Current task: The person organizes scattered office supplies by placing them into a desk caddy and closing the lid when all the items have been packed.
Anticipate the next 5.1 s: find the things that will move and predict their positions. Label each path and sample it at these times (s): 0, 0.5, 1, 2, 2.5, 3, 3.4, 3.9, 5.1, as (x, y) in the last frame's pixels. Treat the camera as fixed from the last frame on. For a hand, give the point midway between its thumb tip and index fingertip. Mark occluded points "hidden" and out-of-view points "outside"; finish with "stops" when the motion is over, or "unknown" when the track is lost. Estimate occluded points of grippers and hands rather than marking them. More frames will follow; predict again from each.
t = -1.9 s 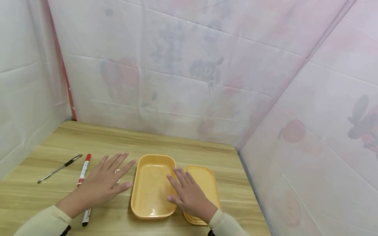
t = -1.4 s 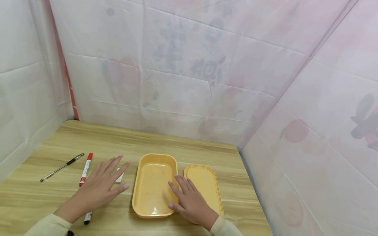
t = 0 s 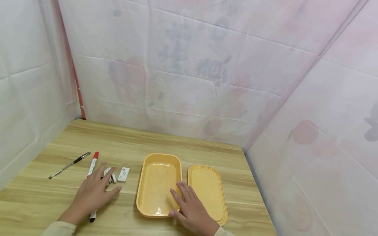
small white and pink stapler: (109, 176) (109, 176) (109, 176) (109, 176) (110, 176) (110, 175) (116, 171) (126, 169) (150, 174)
left hand: (120, 179) (120, 176) (121, 177) (118, 179) (118, 179) (116, 178) (123, 175) (133, 172) (157, 179)

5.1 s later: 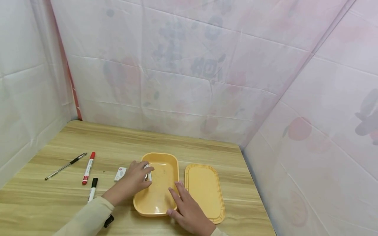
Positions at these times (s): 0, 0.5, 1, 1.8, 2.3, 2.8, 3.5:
small white and pink stapler: (147, 173) (155, 177) (158, 180) stops
left hand: (154, 177) (162, 182) (165, 186) (165, 185) (169, 183) (171, 183) (165, 176)

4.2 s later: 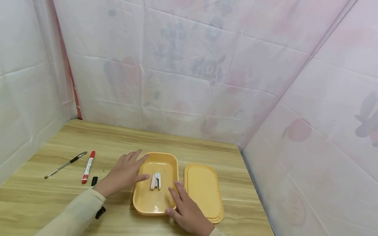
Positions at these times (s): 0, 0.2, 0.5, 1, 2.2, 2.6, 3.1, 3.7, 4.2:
left hand: (150, 167) (145, 166) (140, 167) (133, 172) (129, 177) (129, 177) (127, 176) (128, 176) (128, 169)

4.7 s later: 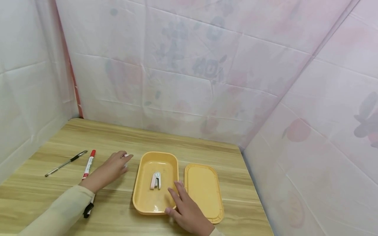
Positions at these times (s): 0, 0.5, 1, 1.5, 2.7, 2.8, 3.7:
small white staple box: (126, 158) (136, 159) (146, 165) (153, 172) (155, 192) (155, 192) (155, 195)
left hand: (132, 163) (142, 165) (152, 172) (158, 179) (162, 197) stops

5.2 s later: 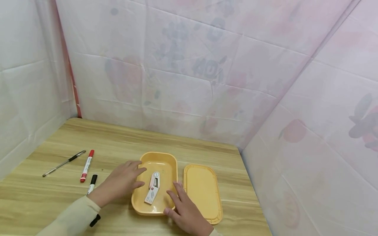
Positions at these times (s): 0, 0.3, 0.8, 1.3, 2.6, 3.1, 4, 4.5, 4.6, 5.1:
white marker with black cap: (90, 193) (90, 193) (90, 193) (90, 193) (82, 195) (84, 192) (106, 182) (124, 178) (129, 177) (141, 179)
left hand: (147, 178) (139, 177) (118, 183) (106, 187) (97, 183) (101, 180) (120, 169) (137, 166) (142, 166) (152, 168)

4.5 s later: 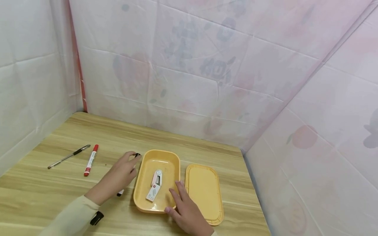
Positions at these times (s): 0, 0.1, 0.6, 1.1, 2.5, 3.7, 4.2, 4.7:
white marker with black cap: (129, 175) (133, 174) (144, 176) (148, 179) (148, 180) stops
left hand: (140, 163) (145, 163) (154, 166) (158, 169) (157, 171) (158, 171) (164, 170) (161, 169)

